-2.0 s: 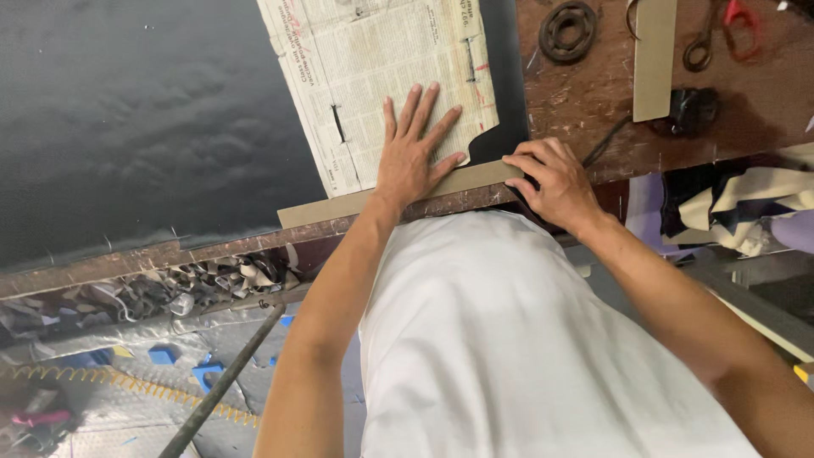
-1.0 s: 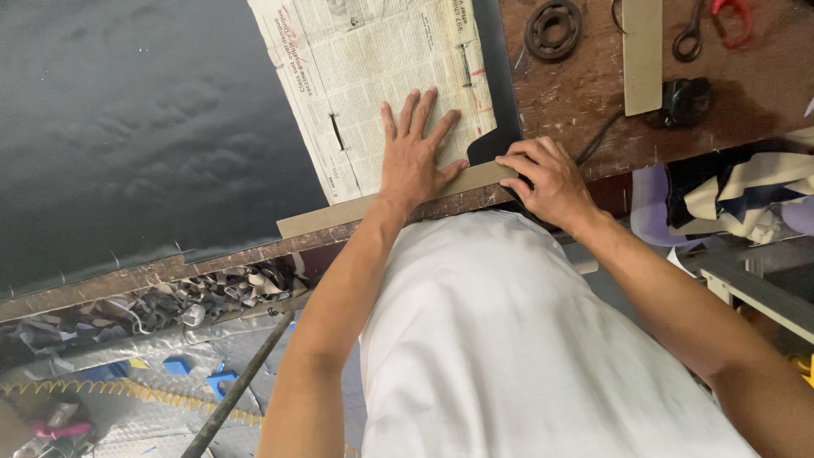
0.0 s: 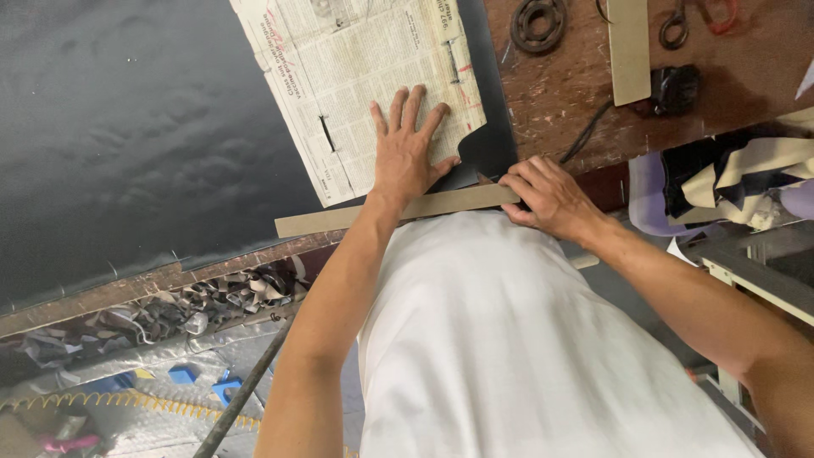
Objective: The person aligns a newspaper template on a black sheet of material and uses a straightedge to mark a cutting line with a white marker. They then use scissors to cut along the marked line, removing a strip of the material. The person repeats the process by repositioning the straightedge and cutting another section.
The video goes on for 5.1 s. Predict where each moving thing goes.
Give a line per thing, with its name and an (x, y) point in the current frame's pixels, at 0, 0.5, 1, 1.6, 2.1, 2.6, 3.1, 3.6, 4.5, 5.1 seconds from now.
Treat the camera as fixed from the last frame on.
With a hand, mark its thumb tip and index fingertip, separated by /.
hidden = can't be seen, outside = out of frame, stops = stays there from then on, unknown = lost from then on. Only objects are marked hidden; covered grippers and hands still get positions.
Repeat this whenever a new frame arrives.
long beige strip: (404, 209) (398, 196) (395, 195) (393, 195) (386, 195) (378, 197) stops
left hand: (454, 166)/(445, 106) (454, 166)/(444, 107) (452, 164)/(443, 105) (452, 161)/(442, 103) (453, 158)/(429, 86) (356, 206)/(335, 178) (319, 228)/(308, 210) (318, 227)/(308, 209) (313, 231)/(305, 211) (310, 242)/(300, 213)
right hand: (506, 206)/(505, 181) (504, 182)/(501, 158) (501, 178)/(495, 155) (497, 175)/(489, 151) (455, 150)/(444, 130) (454, 178)/(440, 138) (461, 178)/(441, 143) (460, 178)/(440, 141) (459, 180)/(454, 156) (458, 180)/(453, 156)

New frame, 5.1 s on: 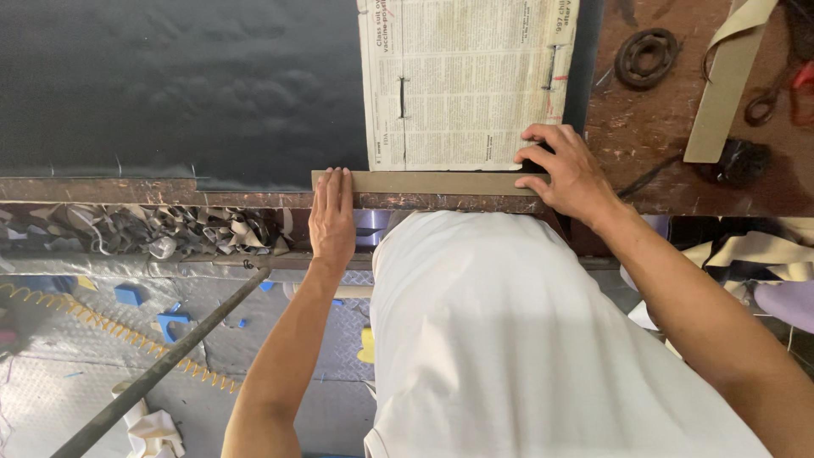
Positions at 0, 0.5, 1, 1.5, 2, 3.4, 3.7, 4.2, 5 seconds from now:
left hand: (344, 202)/(345, 170) (345, 199)/(345, 170) (338, 201)/(344, 169) (341, 203)/(344, 170) (336, 201)/(345, 170) (337, 191)/(342, 166) (327, 187)/(330, 164) stops

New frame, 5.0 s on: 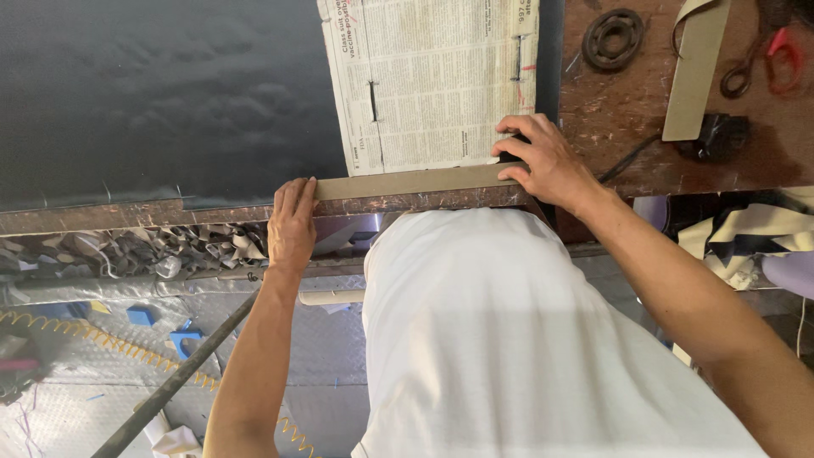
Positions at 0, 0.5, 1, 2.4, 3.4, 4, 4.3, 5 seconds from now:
left hand: (312, 201)/(312, 178) (311, 206)/(311, 175) (460, 168)/(464, 129) (469, 182)/(475, 132) (467, 182)/(481, 142) (466, 182)/(486, 153) stops
right hand: (500, 178)/(497, 155) (499, 177)/(498, 154) (500, 176)/(495, 152) (498, 176)/(494, 160) (497, 175)/(495, 162) (496, 174)/(494, 160) (494, 173)/(494, 160) (498, 153)/(496, 134)

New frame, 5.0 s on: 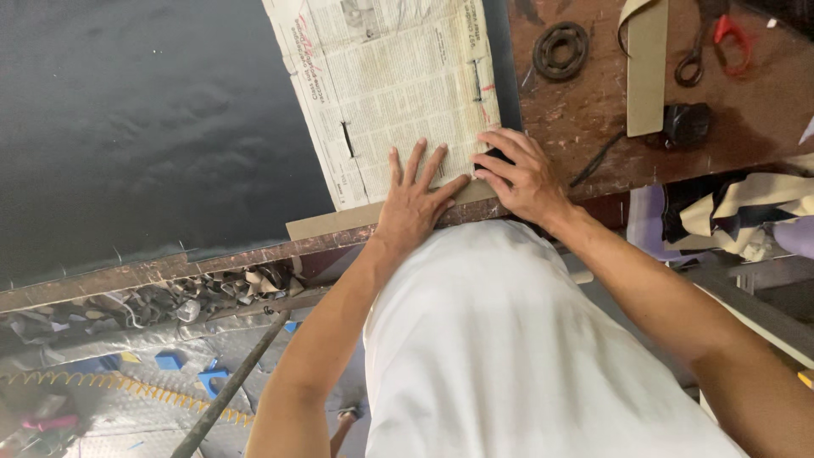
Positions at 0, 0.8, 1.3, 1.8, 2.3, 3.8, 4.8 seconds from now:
left hand: (454, 204)/(468, 176) (449, 224)/(478, 195) (445, 229)/(479, 204) (451, 228)/(474, 193) (454, 209)/(470, 178) (350, 218)/(357, 175) (351, 219)/(360, 177)
right hand: (478, 176)/(473, 159) outside outside (443, 88)/(430, 30) (491, 189)/(479, 157) (463, 170)/(446, 149) (467, 172)/(448, 149)

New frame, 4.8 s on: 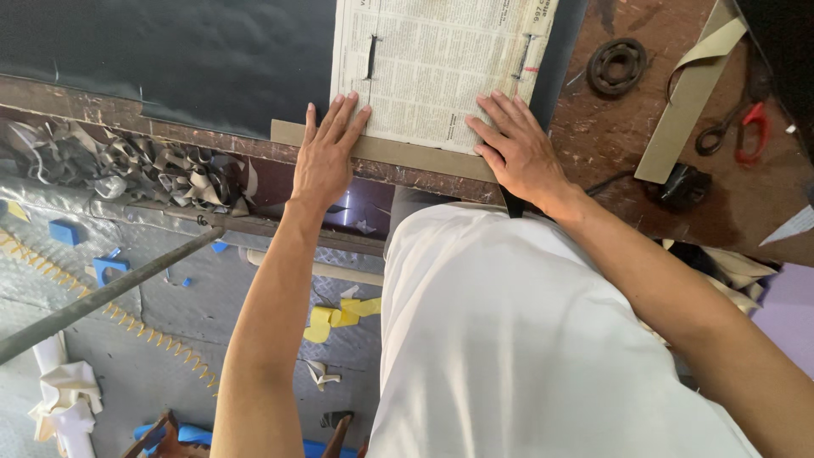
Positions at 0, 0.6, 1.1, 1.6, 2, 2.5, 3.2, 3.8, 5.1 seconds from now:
dark round ball bearing: (616, 67) (616, 67) (616, 67) (582, 69) (485, 97) stops
left hand: (341, 148)/(370, 107) (404, 135)/(383, 95) (438, 140)/(395, 79) (438, 139)/(395, 79) (438, 142)/(396, 79) (401, 117)/(371, 72) (452, 48)/outside (448, 65)/outside outside
right hand: (475, 150)/(469, 118) (478, 151)/(471, 120) (529, 115)/(537, 78) (547, 93)/(579, 37) (505, 88)/(515, 46) outside outside outside outside

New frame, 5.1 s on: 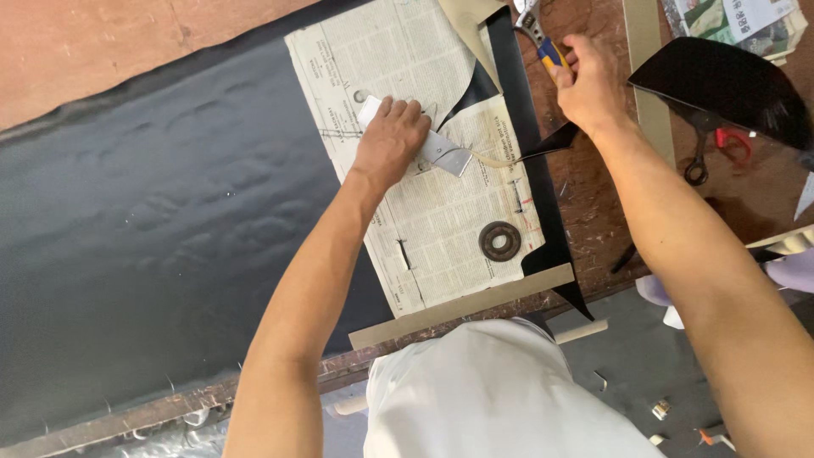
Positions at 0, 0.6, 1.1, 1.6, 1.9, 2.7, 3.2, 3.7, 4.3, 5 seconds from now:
flat silver metal plate: (420, 139) (421, 144) (408, 112) (415, 188) (414, 186) (411, 184) (410, 186) (382, 108) (358, 104) (355, 93)
adjustable wrench with blue and yellow handle: (543, 45) (544, 78) (506, 147) outside (462, 149) (465, 85) (465, 85) (465, 85) (467, 96) (459, 69)
left hand: (408, 138)/(419, 126) (407, 156)/(417, 123) (397, 121)/(387, 111) (412, 188)/(413, 179) (414, 190)/(411, 174) (414, 191)/(412, 173) (413, 193)/(412, 178) (376, 122)/(372, 118) (403, 78)/(400, 44) (373, 63)/(356, 31)
right hand: (556, 70)/(567, 40) (520, 112)/(539, 110) (500, 162)/(511, 158) (657, 3)/outside (464, 163)/(466, 141) (468, 43)/outside (462, 35)/(457, 5) (466, 35)/(464, 6) (450, 63)/(452, 23) (458, 28)/outside

